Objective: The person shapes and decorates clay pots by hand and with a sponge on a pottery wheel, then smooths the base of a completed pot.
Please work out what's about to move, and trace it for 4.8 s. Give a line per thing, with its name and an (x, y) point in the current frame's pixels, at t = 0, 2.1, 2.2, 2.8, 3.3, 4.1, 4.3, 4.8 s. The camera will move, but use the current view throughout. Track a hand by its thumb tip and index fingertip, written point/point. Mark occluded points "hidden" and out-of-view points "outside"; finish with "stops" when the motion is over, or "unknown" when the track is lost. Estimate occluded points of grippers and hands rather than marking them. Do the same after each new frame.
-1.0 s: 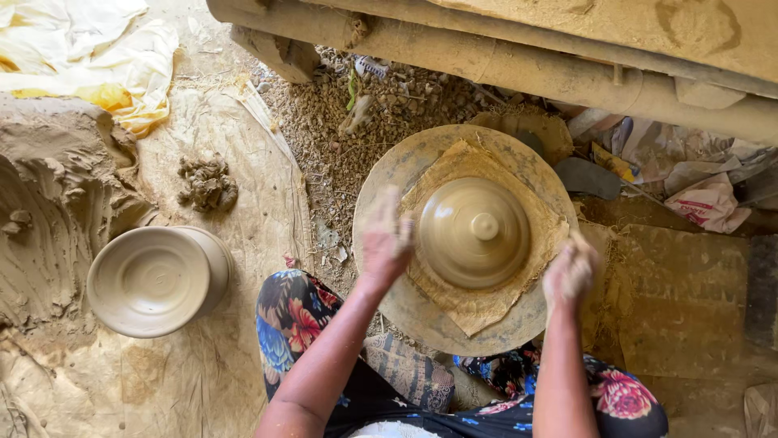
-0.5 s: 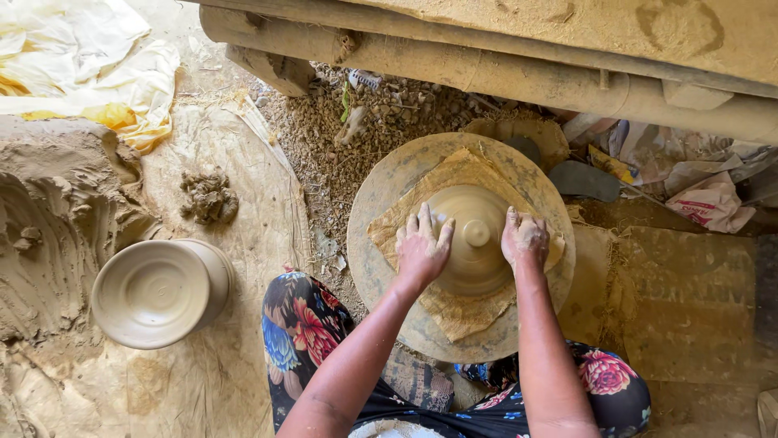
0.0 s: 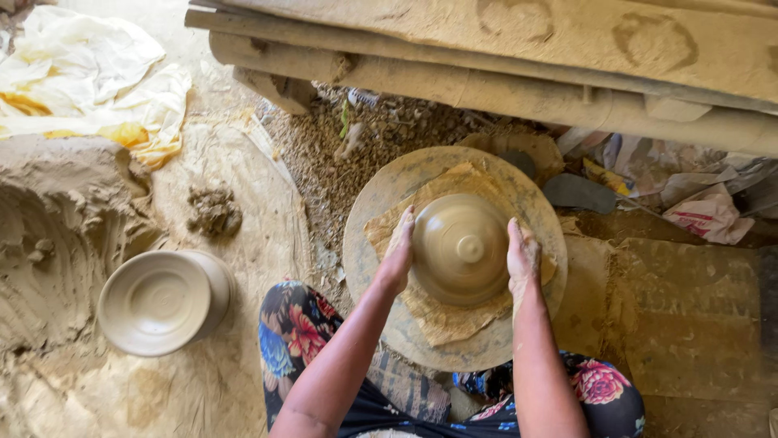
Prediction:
clay lid with knob: (462, 248) outside outside hidden hidden hidden hidden hidden
shallow clay bowl: (154, 303) (154, 303) (154, 303) (154, 303) (194, 258) (129, 257) (227, 295) (314, 311)
left hand: (408, 223)/(411, 214) (773, 14)/(757, 18) (712, 30)/(758, 15) (281, 157)/(250, 120) (247, 271)/(231, 247) (136, 279)/(128, 251) (225, 315)/(225, 283) (326, 333)/(337, 290)
right hand: (514, 222)/(508, 225) outside (777, 276)/(740, 258) (658, 287)/(634, 279) unknown

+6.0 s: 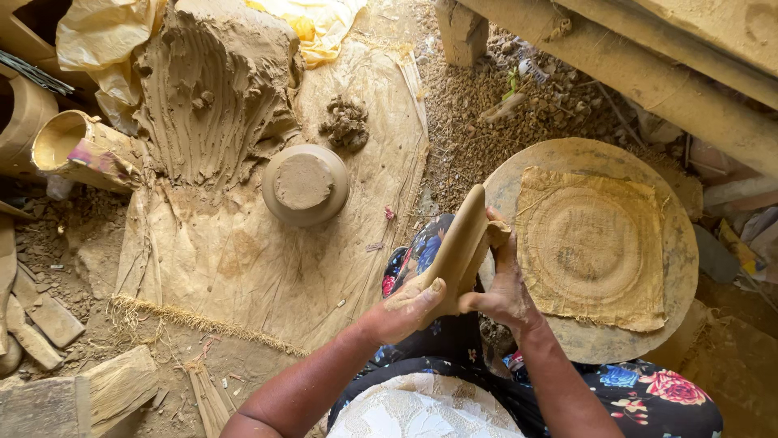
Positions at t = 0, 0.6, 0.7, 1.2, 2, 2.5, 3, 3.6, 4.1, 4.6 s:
strip of excess clay: (497, 227) (502, 241) (508, 240) (464, 291) (507, 243) (508, 251) (491, 290) (509, 262) (517, 267) (507, 284)
left hand: (441, 288)/(458, 282) (452, 309)/(465, 297) (454, 313)/(468, 290) (441, 272)/(471, 255) (450, 282)/(467, 262) (459, 284)/(471, 264) (444, 274)/(471, 228) (450, 281)/(468, 272) (459, 295)/(472, 269) (455, 288)/(474, 268)
right hand: (469, 278)/(489, 219) (462, 287)/(488, 220) (491, 245)/(498, 226) (445, 284)/(492, 215) (460, 286)/(491, 219) (451, 284)/(488, 221) (460, 290)/(493, 212) (485, 247)/(484, 229) (487, 266)/(499, 226) (461, 285)/(475, 265)

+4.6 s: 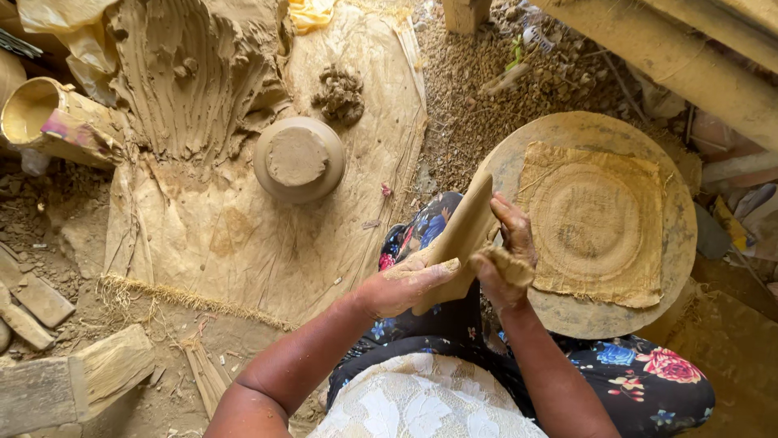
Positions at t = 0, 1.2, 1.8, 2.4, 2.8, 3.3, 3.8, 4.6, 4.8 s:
shallow clay bowl: (461, 243) (460, 244) (461, 242) (469, 240) (461, 247) (468, 248) (461, 239) (430, 241) (413, 241)
strip of excess clay: (509, 266) (505, 286) (515, 261) (510, 296) (530, 261) (524, 260) (531, 255) hidden hidden
left hand: (455, 270)/(472, 250) (454, 273)/(474, 245) (457, 282)/(478, 257) (457, 278)/(476, 249) (455, 290)/(468, 250) (460, 295)/(469, 245) (455, 278)/(468, 253) (410, 269)/(433, 239) (360, 243)/(413, 230)
right hand: (462, 268)/(478, 247) (456, 279)/(493, 211) (463, 281)/(492, 221) (462, 279)/(506, 205) (494, 239)/(489, 212) (489, 270)/(490, 212) (479, 220)/(492, 198) (380, 44)/outside (453, 64)/(441, 32)

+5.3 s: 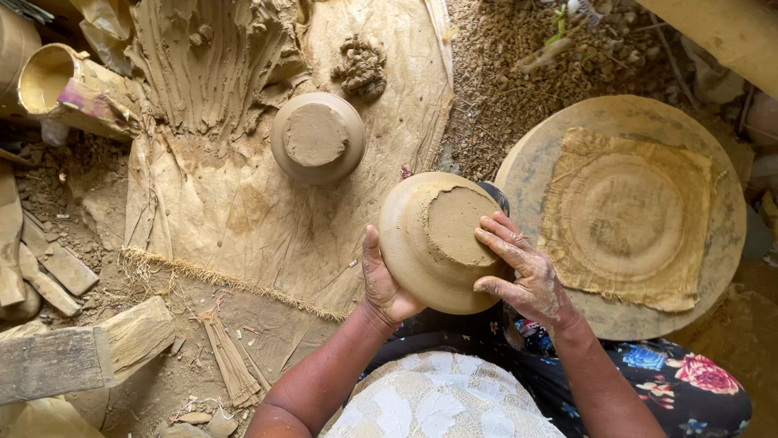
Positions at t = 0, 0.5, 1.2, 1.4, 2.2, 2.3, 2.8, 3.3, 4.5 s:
shallow clay bowl: (446, 241) (458, 249) (457, 250) (462, 243) (487, 248) (487, 243) (493, 236) (516, 241) (499, 243)
left hand: (367, 228)/(434, 210) (414, 258)/(460, 241) (418, 269)/(464, 255) (437, 286)/(483, 267) (410, 228)/(468, 212) (412, 226)/(470, 213) (431, 235)/(486, 219) (471, 296)/(529, 239) (430, 219)/(482, 211)
right hand: (476, 286)/(480, 234) (491, 254)/(493, 236) (477, 289)/(495, 249) (509, 255)/(514, 236) (516, 310)/(537, 238) (516, 297)/(540, 238) (525, 261)/(546, 225) (585, 266)/(594, 231) (509, 303)/(560, 237)

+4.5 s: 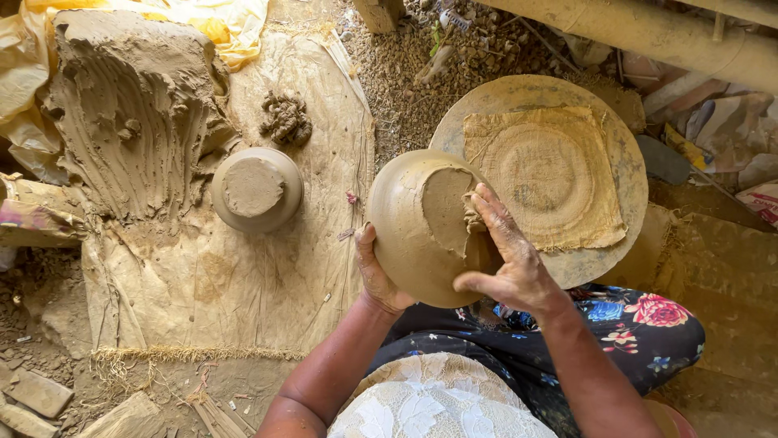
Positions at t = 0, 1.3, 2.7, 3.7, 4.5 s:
shallow clay bowl: (435, 227) (440, 227) (446, 219) (438, 224) (452, 229)
left hand: (370, 225)/(416, 205) (370, 238)/(421, 213) (343, 246)/(415, 214) (374, 236)/(427, 213) (366, 256)/(440, 223)
right hand: (458, 277)/(480, 205) (476, 240)/(476, 202) (492, 256)/(489, 220) (473, 274)/(483, 206) (522, 252)/(516, 209)

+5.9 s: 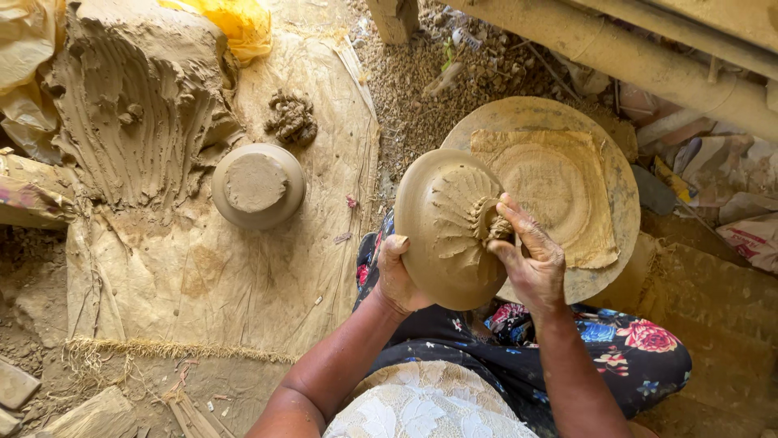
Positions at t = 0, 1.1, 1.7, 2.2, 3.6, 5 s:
shallow clay bowl: (452, 229) (457, 240) (453, 241) (463, 239) (485, 229) (470, 238)
left hand: (403, 240)/(459, 214) (386, 231)/(448, 216) (413, 250)/(467, 233) (389, 223)/(469, 220) (484, 272)/(509, 268) (458, 256)/(498, 247)
right hand: (488, 246)/(501, 203) (484, 303)/(503, 216) (481, 247)/(497, 206) (496, 263)/(500, 213) (522, 208)/(525, 190) (501, 233)/(518, 199)

